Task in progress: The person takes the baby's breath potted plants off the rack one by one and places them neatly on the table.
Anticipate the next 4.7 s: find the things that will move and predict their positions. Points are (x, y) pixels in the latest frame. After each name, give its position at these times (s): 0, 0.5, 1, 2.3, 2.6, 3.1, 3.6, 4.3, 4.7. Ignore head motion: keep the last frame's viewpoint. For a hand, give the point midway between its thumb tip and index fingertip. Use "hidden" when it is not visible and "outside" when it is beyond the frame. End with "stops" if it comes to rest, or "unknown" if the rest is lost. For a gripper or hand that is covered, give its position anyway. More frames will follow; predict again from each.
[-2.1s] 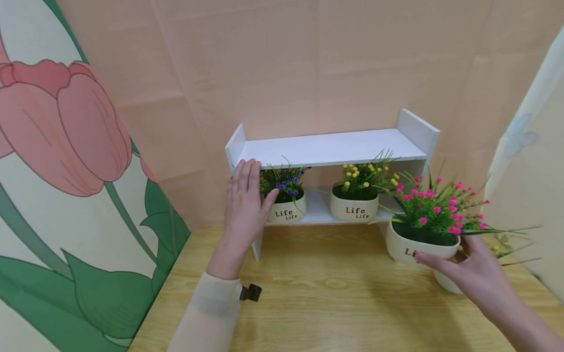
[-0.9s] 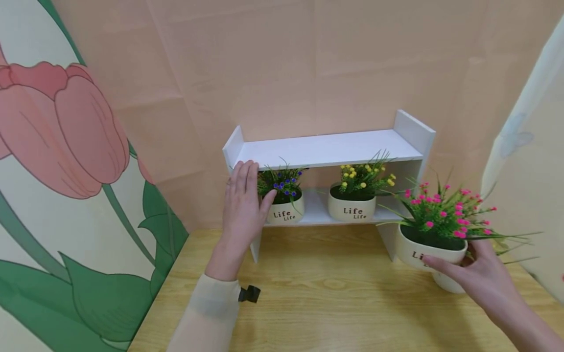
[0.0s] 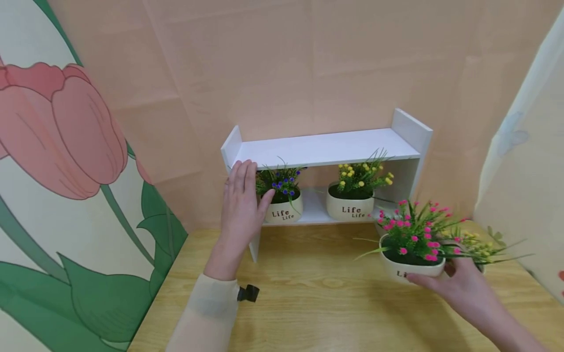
pink baby's breath potted plant: (414, 250) (396, 259) (387, 264) (384, 269) stops
right hand: (425, 251) (407, 261) (398, 267) (397, 280) (397, 281) (402, 278) (412, 279) (421, 277) (421, 271)

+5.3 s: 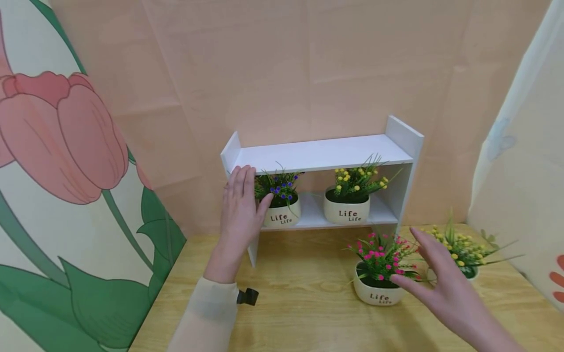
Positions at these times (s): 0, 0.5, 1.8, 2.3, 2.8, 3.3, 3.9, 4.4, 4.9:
left hand: (272, 181) (273, 181) (272, 180) (272, 181) (272, 181) (272, 180) (270, 189) (267, 206) (260, 217)
right hand: (413, 252) (419, 217) (396, 174) (394, 174) (393, 177) stops

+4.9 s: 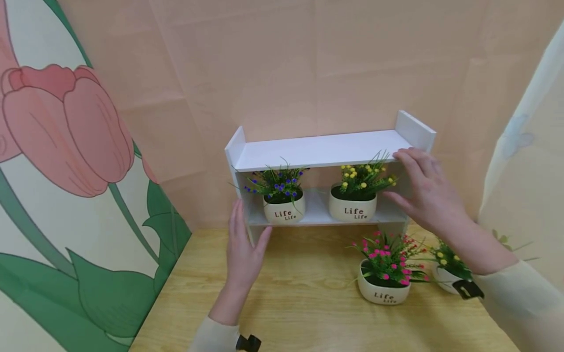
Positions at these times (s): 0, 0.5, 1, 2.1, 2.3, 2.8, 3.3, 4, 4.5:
blue baby's breath potted plant: (283, 197) (283, 197) (283, 197) (284, 197) (284, 198) (284, 201) (284, 208) (287, 214) (297, 220)
left hand: (264, 214) (256, 221) (276, 220) (289, 199) (287, 199) (290, 203) (293, 211) (297, 217) (308, 223)

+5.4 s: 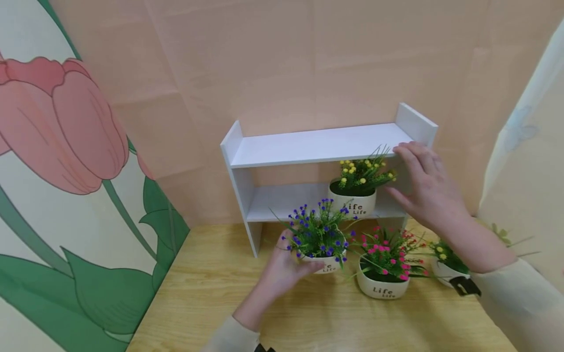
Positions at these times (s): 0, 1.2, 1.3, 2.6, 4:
blue baby's breath potted plant: (321, 244) (326, 259) stops
left hand: (329, 245) (335, 260) (335, 260) (333, 264) (317, 225)

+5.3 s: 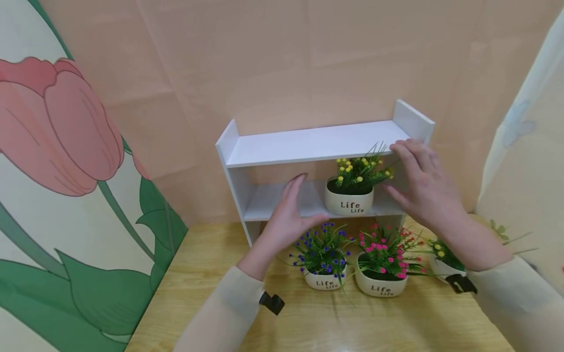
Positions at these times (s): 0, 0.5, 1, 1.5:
left hand: (328, 193) (340, 185) (349, 182) (354, 185)

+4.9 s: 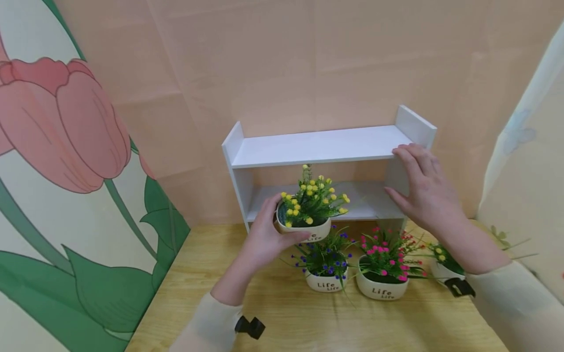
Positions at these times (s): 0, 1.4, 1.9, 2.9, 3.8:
yellow baby's breath potted plant: (306, 212) (263, 222) (257, 228) (257, 251) (263, 261)
left hand: (311, 215) (269, 227) (263, 233) (264, 252) (267, 261)

